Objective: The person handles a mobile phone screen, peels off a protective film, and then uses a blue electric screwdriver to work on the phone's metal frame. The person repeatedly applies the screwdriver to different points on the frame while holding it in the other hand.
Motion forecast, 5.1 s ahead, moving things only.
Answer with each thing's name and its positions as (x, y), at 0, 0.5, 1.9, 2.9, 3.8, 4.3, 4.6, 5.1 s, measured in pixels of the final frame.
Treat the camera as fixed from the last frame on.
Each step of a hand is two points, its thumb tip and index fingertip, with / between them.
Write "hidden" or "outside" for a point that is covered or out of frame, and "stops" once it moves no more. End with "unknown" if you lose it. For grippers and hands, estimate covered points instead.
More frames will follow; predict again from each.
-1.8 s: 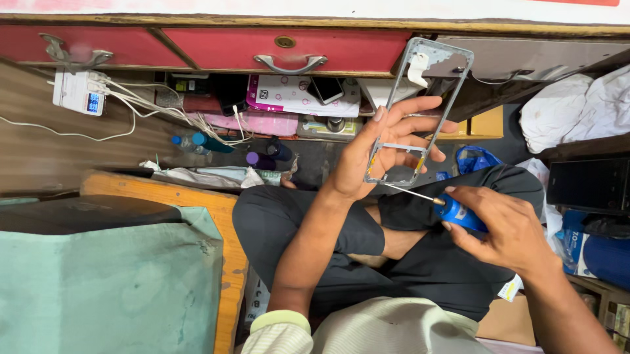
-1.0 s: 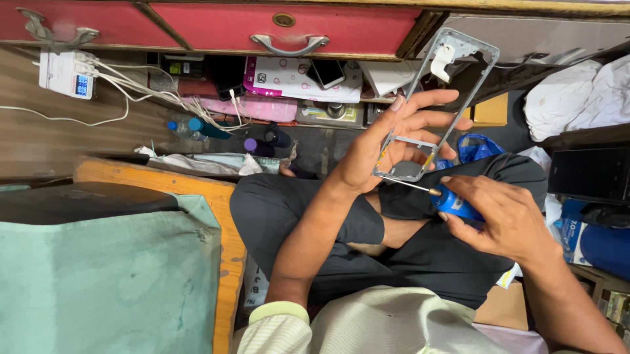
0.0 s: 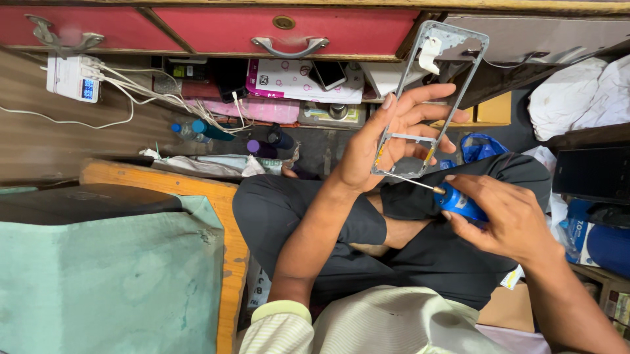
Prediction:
silver metal phone frame: (430, 99) (430, 99) (362, 95) (422, 104) (432, 111) stops
blue electric screwdriver: (459, 203) (456, 204) (426, 215) (466, 189) (468, 187) (465, 191) (456, 200) (462, 193)
left hand: (389, 97)/(446, 94) (389, 97)/(446, 93) (320, 131)/(377, 84) (375, 97)/(435, 88) (392, 98)/(450, 96) stops
right hand: (452, 213)/(455, 181) (448, 214)/(451, 182) (416, 224)/(422, 194) (454, 197)/(463, 165) (454, 196)/(463, 162) (453, 198)/(460, 165) (446, 210)/(450, 178) (451, 201)/(459, 168)

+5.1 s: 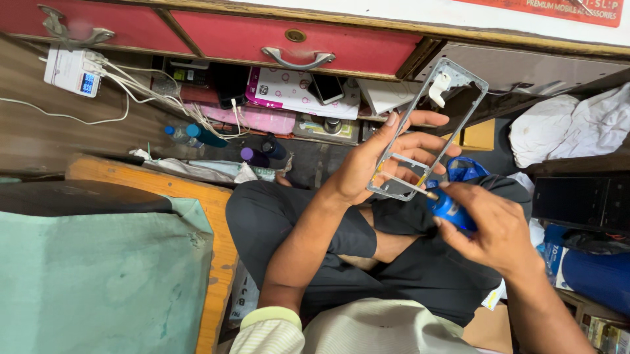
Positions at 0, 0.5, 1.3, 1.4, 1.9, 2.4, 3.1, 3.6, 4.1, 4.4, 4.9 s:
blue electric screwdriver: (452, 209) (462, 199) (471, 193) (471, 195) (466, 199) (470, 197) (472, 195) (469, 197) (466, 201) (462, 203) (466, 199)
right hand: (441, 216)/(450, 185) (447, 206)/(460, 175) (455, 200)/(470, 168) (454, 203)/(469, 170) (452, 205)/(467, 173) (455, 203)/(470, 171) (455, 202)/(471, 169) (454, 203)/(469, 173) (452, 207)/(466, 177) (448, 211)/(462, 179) (451, 206)/(467, 176)

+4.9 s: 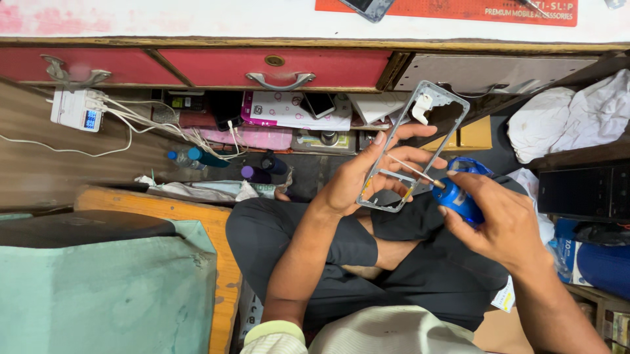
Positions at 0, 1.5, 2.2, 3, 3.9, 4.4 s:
silver metal phone frame: (413, 147) (388, 140) (380, 163) (359, 149) stops
blue electric screwdriver: (458, 201) (410, 214) (418, 214) (425, 228) (405, 229) (406, 227)
left hand: (381, 132)/(429, 131) (358, 128)/(399, 97) (320, 121)/(366, 81) (295, 137)/(333, 105) (302, 175)/(328, 128) (301, 173)/(333, 128)
right hand: (444, 209)/(456, 178) (409, 210)/(412, 184) (426, 204)/(416, 182) (418, 233)/(425, 206) (399, 236)/(403, 207) (400, 233)/(406, 205)

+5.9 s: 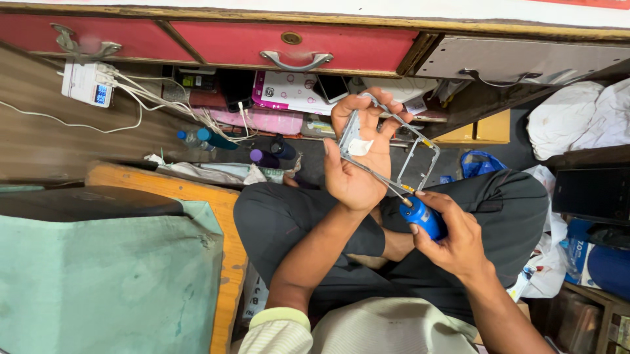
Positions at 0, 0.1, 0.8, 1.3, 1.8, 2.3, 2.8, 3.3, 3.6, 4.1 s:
silver metal phone frame: (389, 146) (389, 145) (389, 145) (368, 140) (375, 137) (374, 139) (375, 139) (377, 141) (365, 140) (357, 139)
blue electric screwdriver: (422, 217) (423, 217) (426, 213) (411, 222) (415, 222) (412, 223) (410, 223) (405, 222) (410, 216) outside
left hand: (324, 143)/(366, 110) (325, 143)/(367, 110) (341, 142)/(378, 106) (327, 167)/(353, 115) (329, 162)/(355, 111) (336, 165)/(361, 116) (336, 167)/(361, 117) (335, 164)/(361, 115) (310, 161)/(330, 109) (305, 148)/(322, 100)
right hand: (414, 223)/(424, 199) (414, 223)/(426, 198) (417, 219)/(429, 195) (405, 229)/(414, 201) (408, 228)/(416, 200) (405, 230)/(412, 201) (405, 229)/(410, 201) (404, 230)/(408, 201) (409, 224)/(415, 194) outside

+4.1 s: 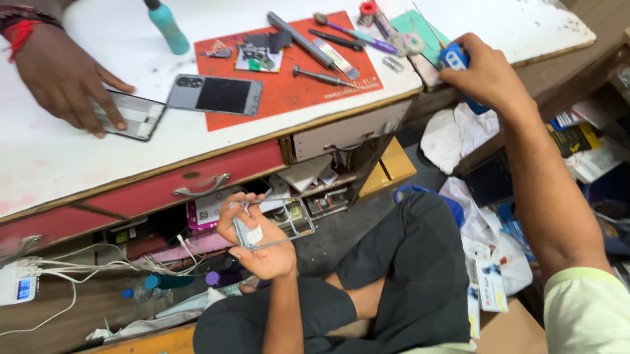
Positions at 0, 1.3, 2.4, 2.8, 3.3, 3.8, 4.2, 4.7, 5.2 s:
silver metal phone frame: (274, 224) (305, 214) (311, 219) (312, 219) (315, 221) (312, 221) (304, 218) stops
blue electric screwdriver: (461, 71) (382, 261) (377, 256) (375, 257) (368, 263) (373, 271) (371, 269) (373, 274) (368, 278)
left hand: (232, 251)/(235, 207) (262, 234)/(276, 211) (274, 225)/(292, 205) (279, 226)/(295, 207) (279, 231)/(291, 207) (279, 236)/(285, 211) (288, 241)/(286, 213) (276, 242)/(279, 216) (281, 240)/(283, 213)
right hand: (440, 70)/(452, 43) (379, 274)/(376, 244) (372, 270)/(370, 240) (371, 271)/(366, 241) (365, 277)/(359, 247) (369, 284)/(363, 254) (368, 276)/(362, 252) (369, 281)/(364, 257) (365, 286)/(358, 259)

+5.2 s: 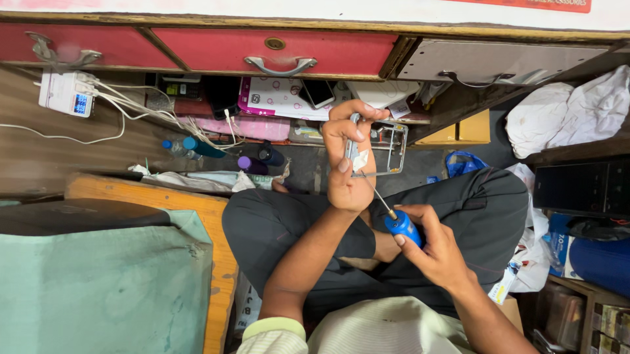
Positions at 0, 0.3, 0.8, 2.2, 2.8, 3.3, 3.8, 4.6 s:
silver metal phone frame: (378, 148) (378, 147) (378, 147) (391, 158) (390, 162) (389, 160) (386, 162) (384, 153)
blue electric screwdriver: (404, 230) (402, 231) (403, 235) (414, 221) (418, 223) (425, 215) (432, 210) (428, 194)
left hand: (348, 162)/(358, 133) (352, 163)/(362, 133) (345, 160)/(357, 131) (330, 150)/(395, 142) (329, 139)/(399, 127) (331, 136)/(399, 125) (408, 150)/(411, 143) (412, 137)/(403, 139)
right hand: (398, 237)/(402, 209) (397, 238)/(400, 210) (398, 239)/(398, 214) (407, 228)/(416, 198) (411, 231)/(421, 200) (419, 223)/(430, 194) (426, 210)/(433, 184) (410, 198)/(438, 172)

